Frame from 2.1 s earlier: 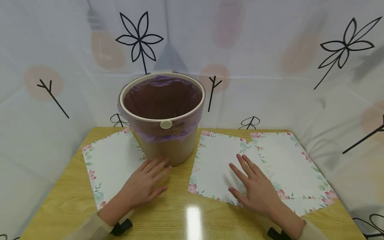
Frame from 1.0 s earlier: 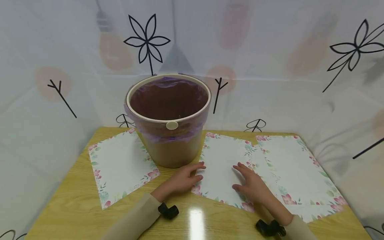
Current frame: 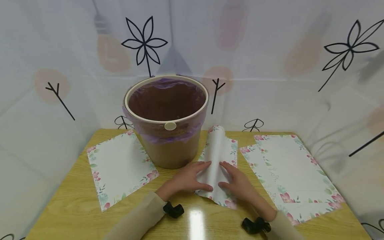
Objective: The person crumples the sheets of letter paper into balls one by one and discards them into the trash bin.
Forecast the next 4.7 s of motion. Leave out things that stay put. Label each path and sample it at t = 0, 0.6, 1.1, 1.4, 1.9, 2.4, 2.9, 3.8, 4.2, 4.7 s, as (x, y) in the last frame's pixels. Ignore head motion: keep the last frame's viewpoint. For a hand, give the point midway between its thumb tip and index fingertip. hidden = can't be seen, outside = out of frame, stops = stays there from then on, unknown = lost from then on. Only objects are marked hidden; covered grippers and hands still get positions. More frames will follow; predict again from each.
floral-bordered letter paper: (216, 165) (215, 158) (218, 156) (218, 157) (216, 156) (219, 159) (221, 158) (224, 164) (224, 165) (225, 168)
left hand: (217, 175) (223, 169) (221, 166) (222, 168) (225, 171) (222, 161) stops
right hand: (225, 174) (224, 165) (224, 163) (225, 162) (223, 165) (226, 166) stops

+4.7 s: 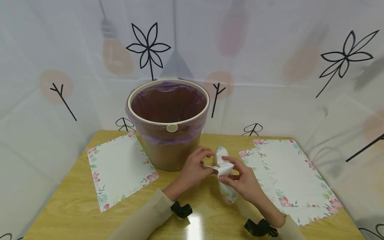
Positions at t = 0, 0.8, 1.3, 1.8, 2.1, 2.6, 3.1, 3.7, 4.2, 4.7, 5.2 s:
left hand: (223, 165) (225, 164) (223, 166) (229, 167) (231, 166) (232, 164) (231, 162) (230, 165) (233, 169) stops
right hand: (227, 169) (230, 169) (228, 170) (234, 169) (234, 166) (236, 167) (233, 166) (232, 165) (230, 166) (228, 169) (230, 172)

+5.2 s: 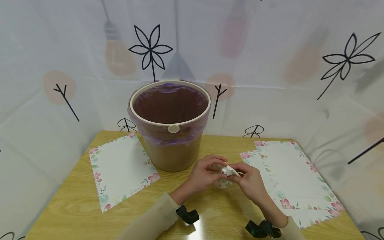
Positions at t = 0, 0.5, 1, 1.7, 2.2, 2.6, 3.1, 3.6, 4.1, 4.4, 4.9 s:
floral-bordered letter paper: (227, 173) (229, 166) (228, 162) (227, 158) (228, 157) (226, 160) (228, 159) (229, 164) (229, 162) (227, 162) (231, 167)
left hand: (233, 172) (234, 167) (233, 163) (230, 162) (230, 163) (230, 164) (230, 158) (232, 162) (229, 164) (228, 167) (231, 169)
right hand: (232, 174) (235, 169) (234, 167) (233, 165) (232, 161) (230, 164) (234, 166) (234, 170) stops

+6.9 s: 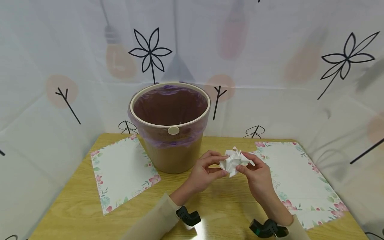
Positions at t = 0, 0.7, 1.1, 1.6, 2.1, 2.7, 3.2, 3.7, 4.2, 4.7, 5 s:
floral-bordered letter paper: (234, 161) (229, 163) (228, 164) (228, 170) (228, 163) (227, 161) (226, 163) (223, 163) (224, 164) stops
left hand: (233, 166) (230, 164) (229, 164) (227, 167) (226, 159) (233, 161) (234, 164) (231, 164) (231, 165) (232, 169) (233, 171)
right hand: (243, 160) (238, 166) (238, 166) (239, 173) (238, 168) (237, 167) (235, 169) (235, 164) (230, 159) (229, 161) (229, 163)

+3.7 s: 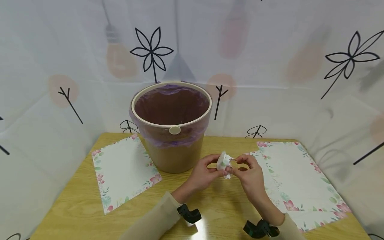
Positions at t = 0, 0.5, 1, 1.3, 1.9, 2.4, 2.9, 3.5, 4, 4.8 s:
floral-bordered letter paper: (224, 163) (225, 164) (225, 165) (224, 167) (224, 166) (227, 166) (231, 165) (233, 163) (233, 162) (233, 137)
left hand: (232, 164) (233, 165) (234, 169) (234, 171) (235, 168) (228, 164) (189, 167) (135, 129) (139, 115) (145, 118)
right hand: (236, 164) (232, 159) (231, 161) (230, 163) (232, 164) (235, 164) (239, 161) (241, 160) (241, 158) (241, 133)

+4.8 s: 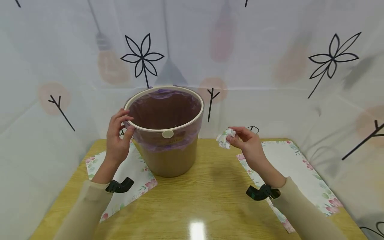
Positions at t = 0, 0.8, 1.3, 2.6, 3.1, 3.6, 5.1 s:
floral-bordered letter paper: (225, 138) (215, 103) (197, 97) (180, 117) hidden hidden hidden
left hand: (137, 123) (135, 121) (136, 122) (136, 122) (136, 122) (136, 121) (149, 158)
right hand: (233, 134) (222, 98) (203, 91) (183, 97) (200, 90) (234, 105) (301, 167)

